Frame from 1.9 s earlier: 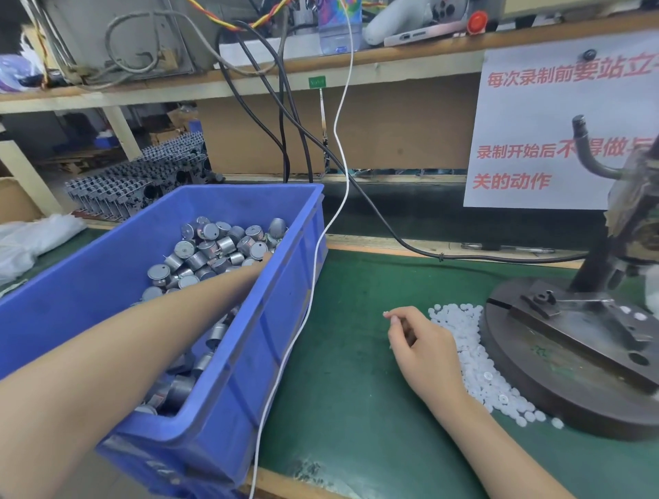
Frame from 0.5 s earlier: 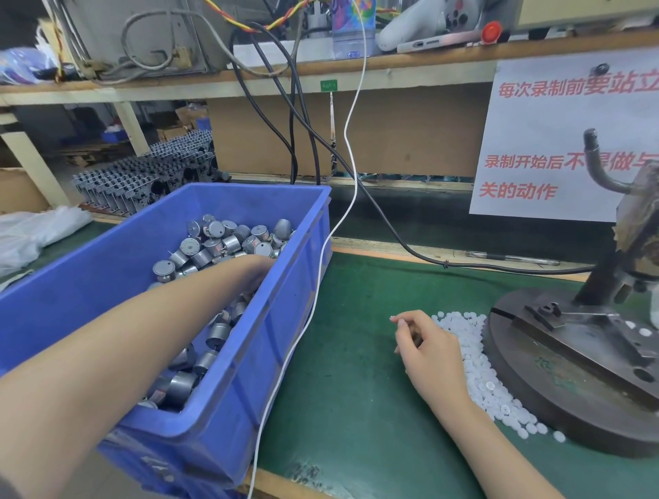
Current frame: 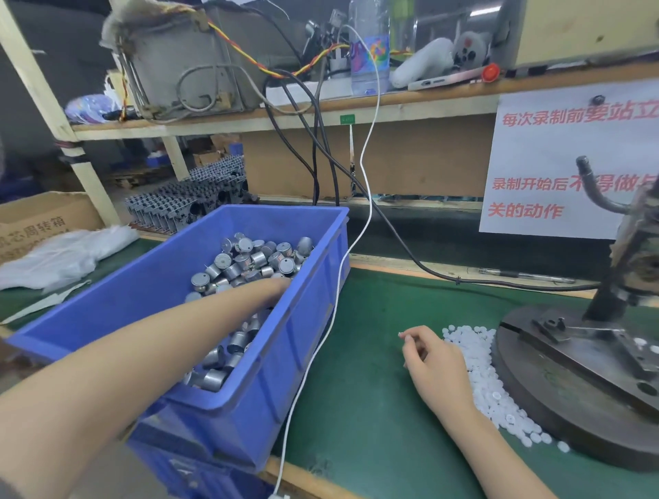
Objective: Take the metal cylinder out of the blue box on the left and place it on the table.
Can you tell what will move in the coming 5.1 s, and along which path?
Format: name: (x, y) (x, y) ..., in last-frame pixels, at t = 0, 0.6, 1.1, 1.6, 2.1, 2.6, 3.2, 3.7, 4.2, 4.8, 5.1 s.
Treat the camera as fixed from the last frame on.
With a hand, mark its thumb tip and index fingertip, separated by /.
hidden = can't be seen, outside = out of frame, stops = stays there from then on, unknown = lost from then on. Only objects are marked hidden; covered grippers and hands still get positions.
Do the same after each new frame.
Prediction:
first handful of metal cylinders: hidden (263, 285) (388, 308) (398, 326) (387, 329) stops
second handful of metal cylinders: hidden hidden hidden hidden hidden hidden hidden (198, 340) (207, 331) (200, 281) (327, 202)
right hand: (407, 341)/(397, 343) (412, 337)/(401, 340) (443, 331)/(432, 330) (439, 338)/(431, 338) (440, 344)/(431, 343) (433, 356)/(430, 357) (428, 358)/(426, 363) (425, 359)/(422, 363) (425, 358)/(420, 361) (427, 350)/(422, 353) (426, 348)/(421, 351)

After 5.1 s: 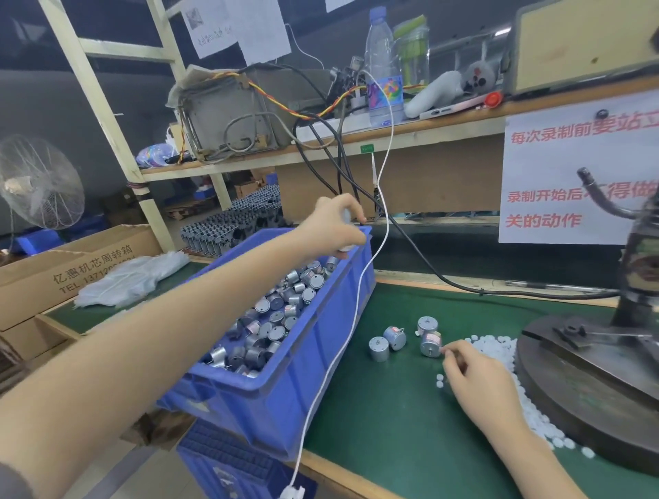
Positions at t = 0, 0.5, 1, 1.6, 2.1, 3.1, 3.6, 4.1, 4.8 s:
second handful of metal cylinders: (345, 221) (402, 323) stops
third handful of metal cylinders: hidden hidden hidden hidden hidden (275, 342) (282, 339) (283, 340) (270, 296)
left hand: (355, 236)/(361, 222) (411, 320)/(404, 308) (389, 259)/(381, 270) (286, 357)/(267, 314) (278, 352)/(276, 327) (277, 353)/(275, 340) (273, 351)/(283, 336) (279, 352)/(296, 334) (277, 301)/(282, 300)
right hand: (446, 354)/(441, 358) (439, 350)/(436, 355) (444, 355)/(439, 359) (439, 366)/(435, 368) (434, 369)/(430, 371) (436, 365)/(433, 370) (436, 364)/(435, 371) (438, 367)/(435, 371) (433, 365)/(429, 370)

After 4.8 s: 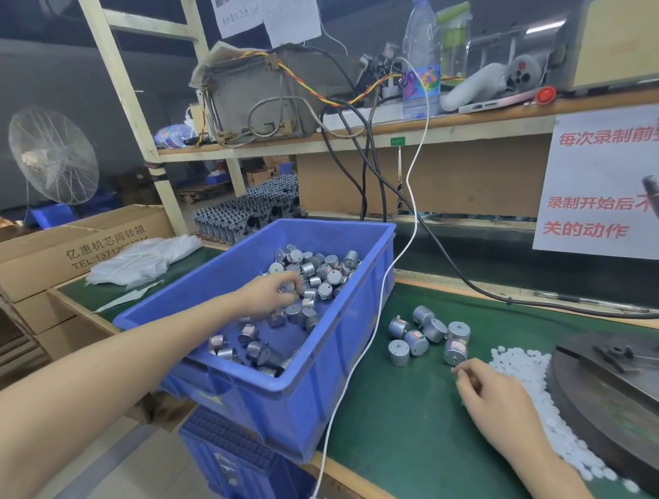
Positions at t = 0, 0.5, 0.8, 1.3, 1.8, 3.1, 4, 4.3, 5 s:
third handful of metal cylinders: (288, 289) (433, 284) (419, 315) (402, 324) (397, 316) stops
fourth handful of metal cylinders: hidden hidden hidden hidden hidden (269, 352) (419, 315) (389, 402) (395, 401)
left hand: (295, 295)/(300, 294) (462, 281)/(462, 279) (433, 297)/(433, 295) (407, 310)/(403, 320) (385, 241)/(390, 251) (291, 353)/(294, 345) (447, 332)/(448, 314) (418, 417)/(414, 401) (418, 378)/(414, 351)
right hand: (458, 376)/(453, 381) (463, 375)/(458, 376) (455, 371)/(449, 371) (453, 370)/(446, 369) (457, 374)/(451, 374) stops

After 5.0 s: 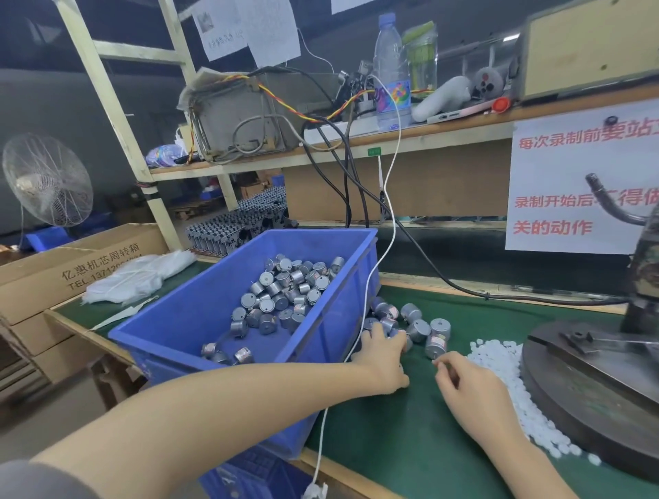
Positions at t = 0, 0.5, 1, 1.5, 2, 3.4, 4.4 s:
fourth handful of metal cylinders: (379, 397) (382, 396) (366, 366) (358, 381) (377, 365) (370, 366) (356, 375)
fifth handful of metal cylinders: hidden hidden hidden (258, 361) (262, 361) (276, 356) (284, 254)
left hand: (400, 374)/(397, 348) (425, 373)/(404, 340) (276, 316)/(275, 305) (250, 374)/(263, 361) (268, 382)/(272, 364) (272, 360)/(280, 343) (305, 265)/(299, 248)
right hand: (438, 365)/(434, 366) (433, 366)/(429, 369) (395, 386)/(394, 372) (311, 426)/(313, 390) (398, 365)/(394, 334) (365, 384)/(366, 354) (365, 377)/(368, 350)

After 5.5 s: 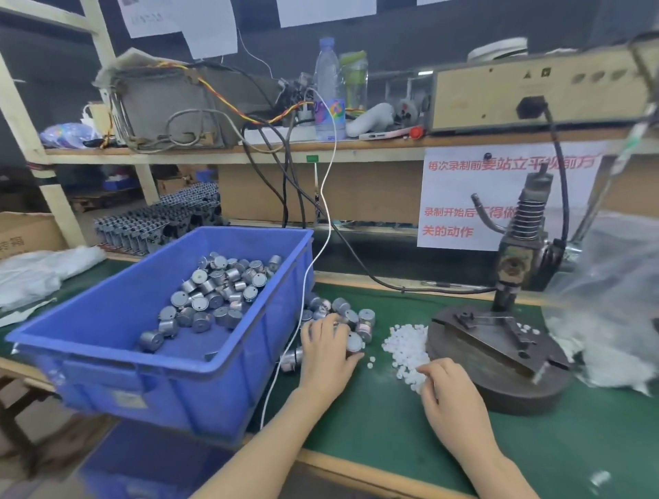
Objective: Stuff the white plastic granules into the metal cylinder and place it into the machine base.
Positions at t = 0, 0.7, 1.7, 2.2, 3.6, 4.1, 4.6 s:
fifth handful of metal cylinders: (340, 347) (333, 358) stops
silver metal cylinder: (354, 343) (412, 383) (427, 378) (411, 390) (392, 384) (409, 386) (408, 377)
left hand: (364, 354)/(346, 333) (401, 401)/(406, 380) (416, 395)/(412, 387) (373, 390)/(397, 380) (375, 387)/(395, 378) (410, 388)/(411, 365) (406, 375)/(401, 352)
right hand: (428, 391)/(421, 380) (401, 391)/(402, 363) (427, 373)/(417, 355) (410, 375)/(403, 347) (390, 387)/(386, 352) (402, 378)/(403, 345) (408, 397)/(412, 368)

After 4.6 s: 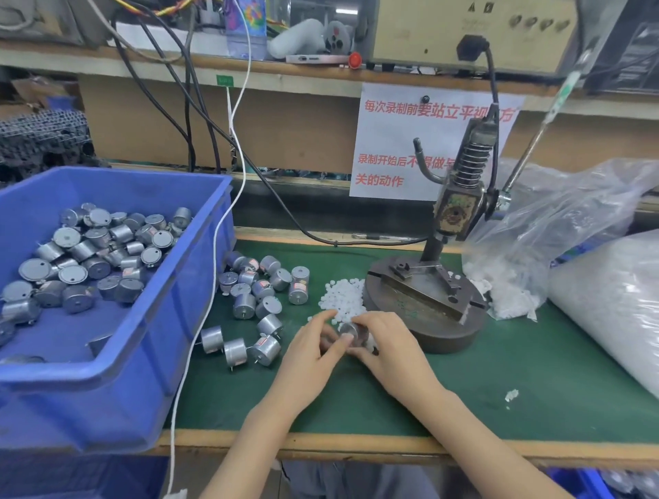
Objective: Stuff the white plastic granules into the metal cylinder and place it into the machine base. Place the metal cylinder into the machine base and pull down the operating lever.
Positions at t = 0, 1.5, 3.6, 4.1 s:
silver metal cylinder: (350, 333) (457, 365) stops
right hand: (350, 353)/(354, 324) (510, 157)/(522, 145) (261, 334)/(260, 325) (270, 349)/(277, 330)

